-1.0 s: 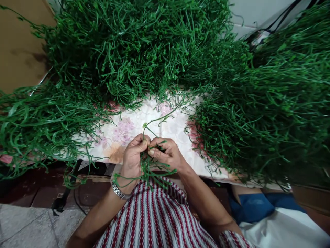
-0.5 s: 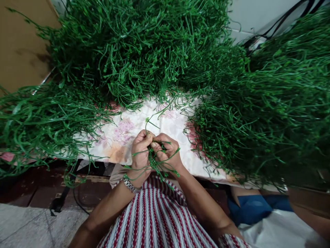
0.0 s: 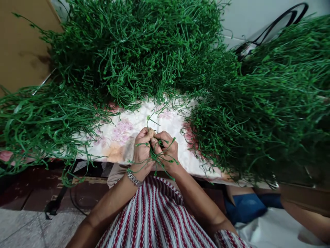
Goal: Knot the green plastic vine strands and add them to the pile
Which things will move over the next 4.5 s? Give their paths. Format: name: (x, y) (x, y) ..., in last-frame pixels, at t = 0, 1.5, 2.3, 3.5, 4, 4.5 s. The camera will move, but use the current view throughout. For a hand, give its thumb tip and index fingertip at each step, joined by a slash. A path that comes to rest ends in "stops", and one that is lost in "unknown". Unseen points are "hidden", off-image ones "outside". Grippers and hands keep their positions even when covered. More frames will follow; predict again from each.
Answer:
green plastic vine strand: (154, 145) (148, 138) (152, 142) (147, 145) (145, 145) (146, 148)
left hand: (156, 128)/(150, 134) (144, 130)/(141, 132) (148, 133)/(145, 133) (141, 142)/(140, 143) (143, 144)/(142, 144) (143, 148)/(141, 148)
right hand: (154, 140)/(152, 141) (183, 133)/(185, 142) outside (153, 152)/(146, 147) (149, 149)/(146, 142) (160, 140)/(149, 148)

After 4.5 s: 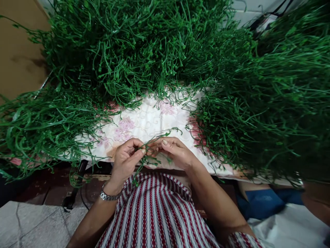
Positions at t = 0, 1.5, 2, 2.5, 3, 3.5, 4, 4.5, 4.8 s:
green plastic vine strand: (148, 149) (143, 147) (148, 145) (148, 147) (148, 142) (148, 142) (144, 136) (148, 138) (152, 134)
left hand: (145, 148)/(143, 149) (141, 145)/(139, 149) (148, 144)/(147, 149) (148, 145)/(147, 143) (149, 140)/(146, 139) (148, 141)/(146, 142) (139, 131)/(135, 133) (144, 131)/(144, 133) (139, 125)/(154, 128)
right hand: (162, 140)/(151, 148) (151, 159)/(156, 163) (149, 146)/(148, 148) (145, 154)/(149, 158) (146, 150)/(148, 153) (149, 147)/(151, 149) (161, 136)/(158, 140) (164, 142)/(157, 144) (152, 141)/(148, 138)

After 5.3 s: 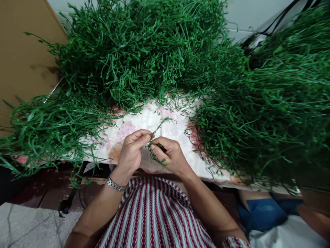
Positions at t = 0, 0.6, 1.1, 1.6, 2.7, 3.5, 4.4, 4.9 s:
green plastic vine strand: (154, 140) (153, 141) (156, 140) (152, 137) (151, 144) stops
left hand: (151, 135)/(152, 135) (149, 137)/(153, 138) (148, 137)/(152, 133) (143, 133)/(145, 133) (149, 150)/(151, 154) (147, 152)/(147, 154) (147, 150)/(150, 152) (148, 149)/(150, 151)
right hand: (152, 145)/(151, 150) (156, 143)/(155, 147) (158, 140)/(158, 143) (159, 141)/(156, 140) (153, 145)/(154, 148) (160, 155)/(148, 152) (157, 150)/(151, 148) (153, 153)/(152, 150)

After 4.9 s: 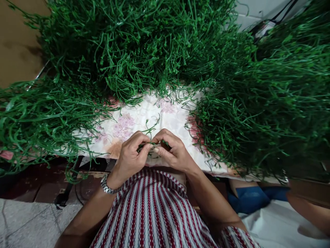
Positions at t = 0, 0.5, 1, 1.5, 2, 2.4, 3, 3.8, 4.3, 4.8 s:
green plastic vine strand: (151, 140) (153, 142) (153, 145) (151, 142) (154, 140) (153, 143) (157, 143) (157, 143) (157, 146) (157, 146)
left hand: (149, 144)/(152, 146) (150, 146)/(153, 152) (153, 152)/(153, 159) (151, 148)/(151, 153) (153, 142)/(154, 147) (152, 153)/(150, 164) (151, 142)/(152, 145) (153, 142)/(156, 143) (155, 149)/(154, 153) (153, 151)/(152, 157)
right hand: (155, 148)/(153, 145) (156, 150)/(157, 150) (155, 156)/(158, 155) (166, 146)/(166, 148) (157, 145)/(156, 141) (163, 156)/(162, 164) (165, 144)/(163, 147) (155, 146)/(153, 147) (157, 150)/(159, 153) (163, 150)/(162, 151)

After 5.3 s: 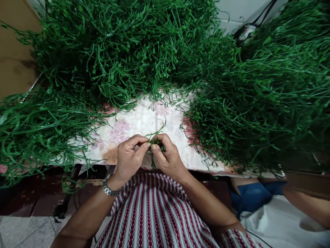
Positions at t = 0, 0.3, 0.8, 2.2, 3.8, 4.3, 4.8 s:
green plastic vine strand: (153, 141) (153, 142) (154, 144) (150, 138) hidden (38, 120) hidden
left hand: (149, 143)/(150, 145) (149, 145)/(150, 149) (149, 153)/(148, 157) (149, 136)/(143, 137) unknown
right hand: (153, 145)/(153, 142) (153, 148)/(153, 150) (160, 154)/(159, 157) (152, 146)/(150, 146) unknown

